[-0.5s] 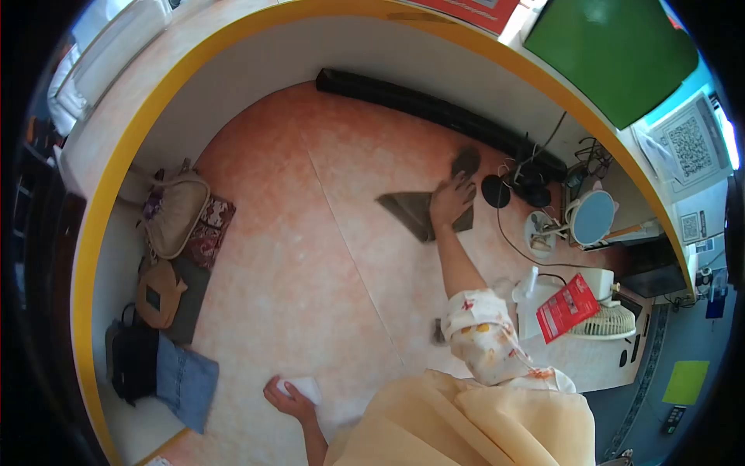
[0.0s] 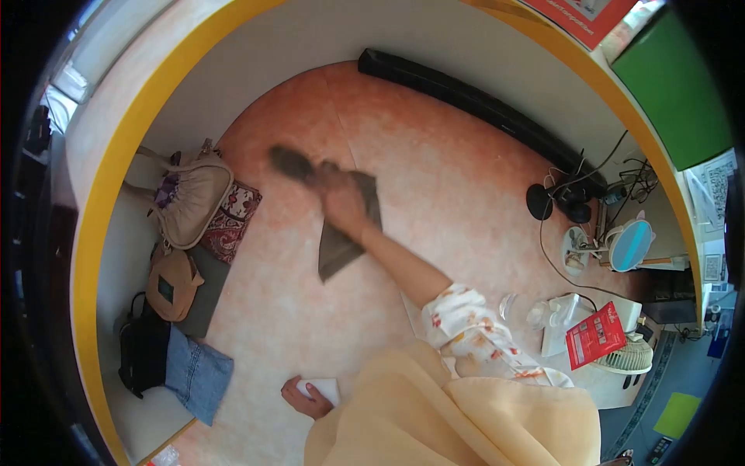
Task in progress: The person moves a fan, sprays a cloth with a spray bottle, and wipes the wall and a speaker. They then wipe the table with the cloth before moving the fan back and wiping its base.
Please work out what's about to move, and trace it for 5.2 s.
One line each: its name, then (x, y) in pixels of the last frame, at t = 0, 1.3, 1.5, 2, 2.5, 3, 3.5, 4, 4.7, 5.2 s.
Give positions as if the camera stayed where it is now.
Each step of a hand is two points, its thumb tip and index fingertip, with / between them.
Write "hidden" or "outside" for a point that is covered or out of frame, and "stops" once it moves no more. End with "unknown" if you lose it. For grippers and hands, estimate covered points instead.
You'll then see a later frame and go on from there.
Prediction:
dark brown cloth: (345, 219) (394, 423) (497, 412) (582, 374) stops
white rectangular sponge: (321, 391) (316, 379) (315, 376) (481, 376) (556, 375) (592, 371) stops
white desk fan with red tag: (605, 341) (605, 341) (605, 341) (605, 341) (605, 341) (605, 341) (591, 327) (595, 328) (583, 350) (583, 350)
left hand: (308, 383)/(298, 378) (305, 388)/(298, 385) (307, 389)/(297, 386) (503, 380)/(495, 376) (546, 382)/(544, 367) (518, 368)/(517, 359) (549, 353)/(547, 333) (547, 358)/(545, 338) (515, 351)/(517, 341) (522, 331)/(537, 292)
right hand: (324, 191)/(311, 176) (429, 436)/(418, 434) (519, 428)/(523, 411) (591, 375)/(603, 369) (571, 389)/(575, 376) (604, 372)/(617, 373) (574, 337)/(573, 333) (570, 338)/(567, 335) (559, 374)/(559, 367) (598, 372)/(599, 366)

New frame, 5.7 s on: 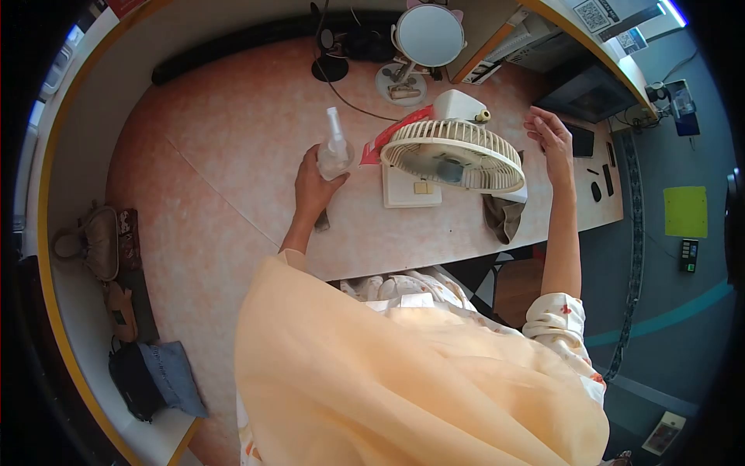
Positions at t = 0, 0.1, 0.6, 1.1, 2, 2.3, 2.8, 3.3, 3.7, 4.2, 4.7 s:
white desk fan with red tag: (441, 158) (441, 158) (441, 158) (439, 159) (378, 131) (312, 121) (238, 130) (218, 131) stops
clear spray bottle: (334, 153) (321, 155) (261, 200) (266, 239) stops
small black fan: (328, 54) (328, 54) (328, 54) (328, 54) (328, 54) (328, 54) (328, 54) (328, 54) (307, 53) (452, 108) (469, 104)
left hand: (346, 176)/(321, 146) (337, 175)/(310, 148) (283, 214)/(250, 194) (285, 255)/(256, 241) (362, 219)/(350, 190) (349, 228)/(342, 201) (342, 246)/(338, 223) (340, 247)/(336, 224) (337, 237)/(333, 214) (346, 259)/(343, 234) (346, 283)/(339, 260)
right hand: (538, 118)/(531, 110) (539, 120)/(532, 110) (472, 193)/(471, 190) (444, 192)/(441, 191) (397, 169)/(394, 164) (351, 150)/(348, 148) (291, 142)/(286, 134) (312, 66)/(320, 59) (315, 47)/(318, 46) (463, 102)/(465, 97) (485, 104)/(488, 97)

